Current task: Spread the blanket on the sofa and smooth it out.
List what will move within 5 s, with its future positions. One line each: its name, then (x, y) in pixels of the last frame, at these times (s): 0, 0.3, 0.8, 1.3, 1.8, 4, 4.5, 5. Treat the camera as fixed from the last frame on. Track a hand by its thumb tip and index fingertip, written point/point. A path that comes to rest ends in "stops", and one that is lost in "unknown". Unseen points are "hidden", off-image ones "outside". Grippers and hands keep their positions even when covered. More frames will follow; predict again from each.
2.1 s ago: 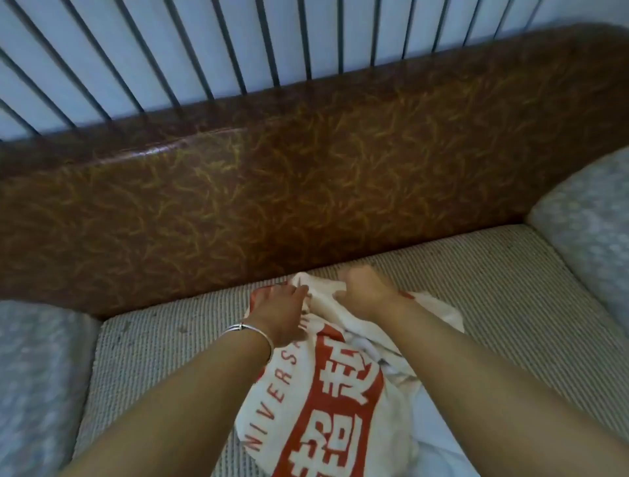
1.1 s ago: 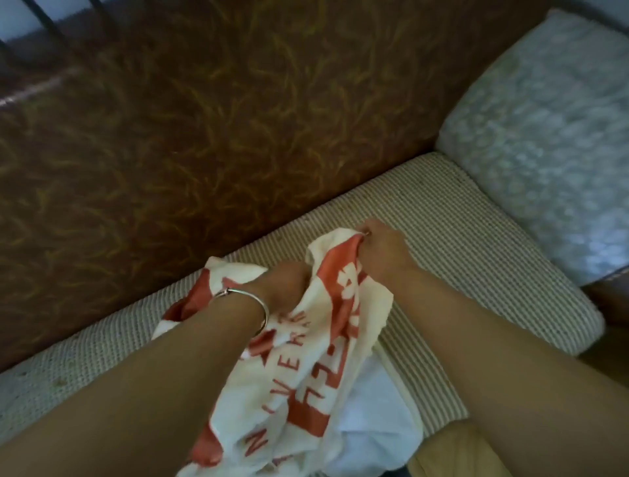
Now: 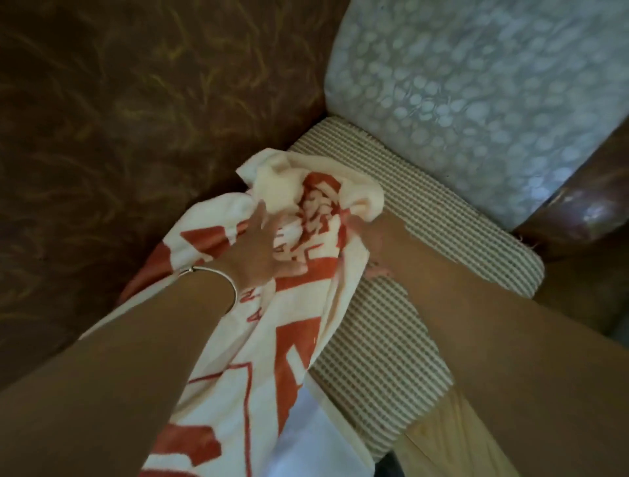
cream blanket with red print: (260, 334) (249, 328) (249, 358) (249, 390) (262, 383) (258, 353) (272, 335) (298, 346)
left hand: (305, 262)/(290, 204) (270, 302)/(277, 297) unknown
right hand: (347, 213)/(360, 220) (314, 295)/(331, 286) (318, 256)/(346, 221) (301, 305)/(320, 310) (334, 272)/(336, 269) (324, 280)/(336, 258) (319, 265)/(314, 228) (374, 246)/(374, 232)

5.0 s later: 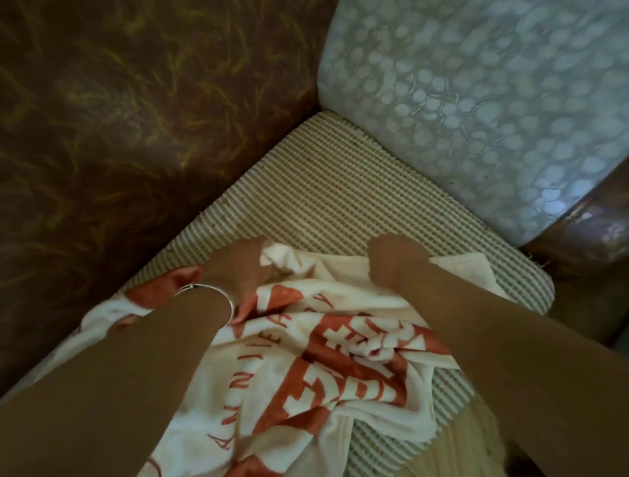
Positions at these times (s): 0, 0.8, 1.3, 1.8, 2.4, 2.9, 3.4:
cream blanket with red print: (280, 379) (295, 367) (313, 337) (308, 312) (316, 341) (342, 343) (341, 323)
left hand: (273, 264)/(265, 238) (295, 314)/(291, 304) (320, 258)/(305, 229) (361, 105)/(345, 104) (336, 256)/(334, 225) (338, 254)/(339, 263) (333, 123)/(318, 95)
right hand: (371, 262)/(371, 246) (414, 248)/(409, 248) (507, 222)/(508, 212) (381, 312)/(380, 307) (371, 294)/(366, 280) (389, 219)/(389, 202) (410, 162)/(413, 149)

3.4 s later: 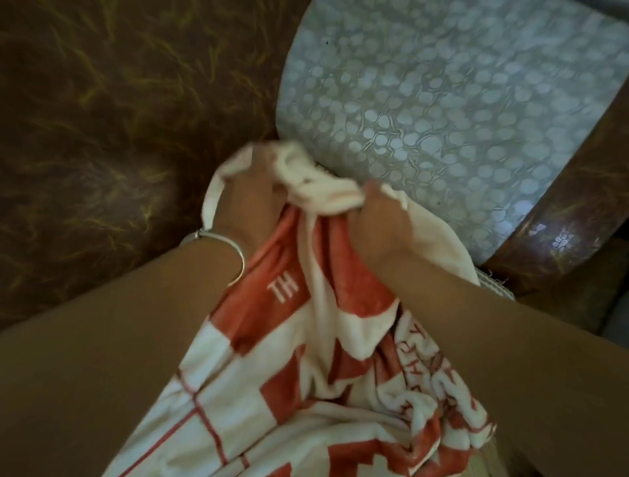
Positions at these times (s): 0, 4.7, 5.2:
cream blanket with red print: (305, 364) outside outside
left hand: (281, 172)/(265, 146) outside outside
right hand: (357, 201)/(361, 187) outside outside

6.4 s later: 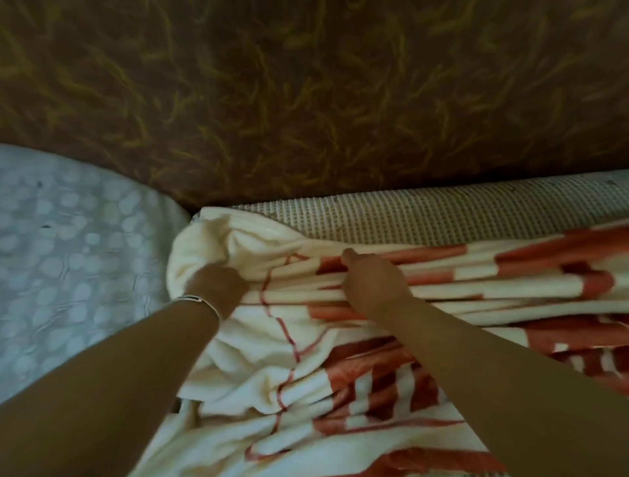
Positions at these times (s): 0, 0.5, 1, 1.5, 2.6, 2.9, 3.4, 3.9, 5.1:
cream blanket with red print: (432, 349) (480, 346) (560, 316) (617, 344) outside outside outside outside outside
left hand: (240, 283)/(241, 278) (338, 249)/(335, 235) (441, 388)/(424, 338) (534, 433)/(507, 384) outside outside outside outside outside
right hand: (352, 270)/(344, 248) (428, 233)/(420, 221) (483, 350)/(467, 311) (518, 379)/(531, 379) outside outside outside outside outside

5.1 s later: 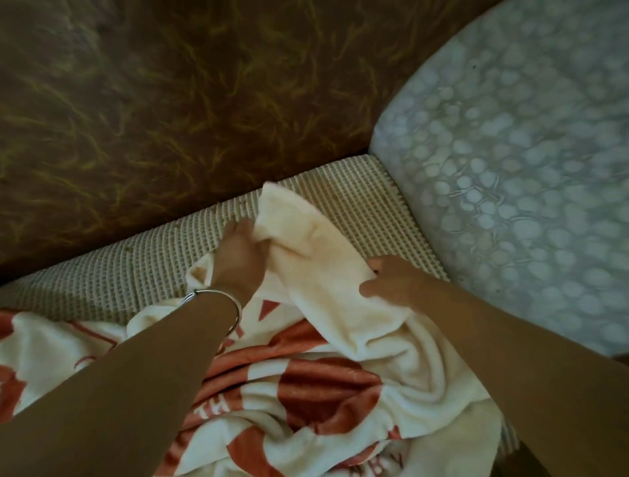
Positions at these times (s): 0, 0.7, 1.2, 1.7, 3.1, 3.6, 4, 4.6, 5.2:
cream blanket with red print: (280, 379) (348, 365) (350, 366) (350, 362) (353, 332) (349, 313) (338, 278) (342, 289) (359, 309)
left hand: (261, 235)/(253, 224) (391, 223)/(390, 249) (338, 284)/(342, 283) (342, 241)/(338, 226) (335, 208)/(336, 200) (343, 174)/(337, 169) (351, 156)/(337, 126) (377, 187)/(368, 155) (419, 225)/(399, 195)
right hand: (355, 289)/(352, 278) (402, 235)/(393, 223) (395, 258)/(395, 214) (389, 254)/(385, 244) (401, 273)/(406, 272) (402, 236)/(412, 235) (396, 189)/(403, 190) (397, 224)/(412, 220) (428, 295)/(433, 293)

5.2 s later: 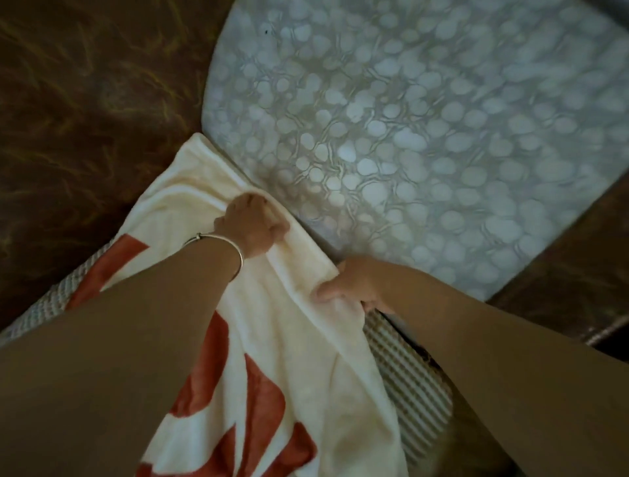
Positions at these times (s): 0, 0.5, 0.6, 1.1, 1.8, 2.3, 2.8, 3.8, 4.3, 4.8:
cream blanket with red print: (246, 344) (250, 371) (251, 368) (276, 387) (240, 390) outside outside (24, 470) outside (32, 452)
left hand: (285, 222)/(258, 195) (327, 266)/(294, 225) (330, 269)/(295, 224) (344, 277)/(319, 254) (359, 316)/(352, 277) (35, 394)/(22, 357) outside outside outside outside
right hand: (307, 300)/(325, 288) (375, 374)/(386, 355) (395, 349)/(424, 347) (413, 362)/(437, 385) (480, 404)/(465, 391) (186, 411)/(199, 369) (37, 403)/(61, 376) (40, 309)/(44, 288) (31, 299)/(32, 279) (54, 258)/(73, 246)

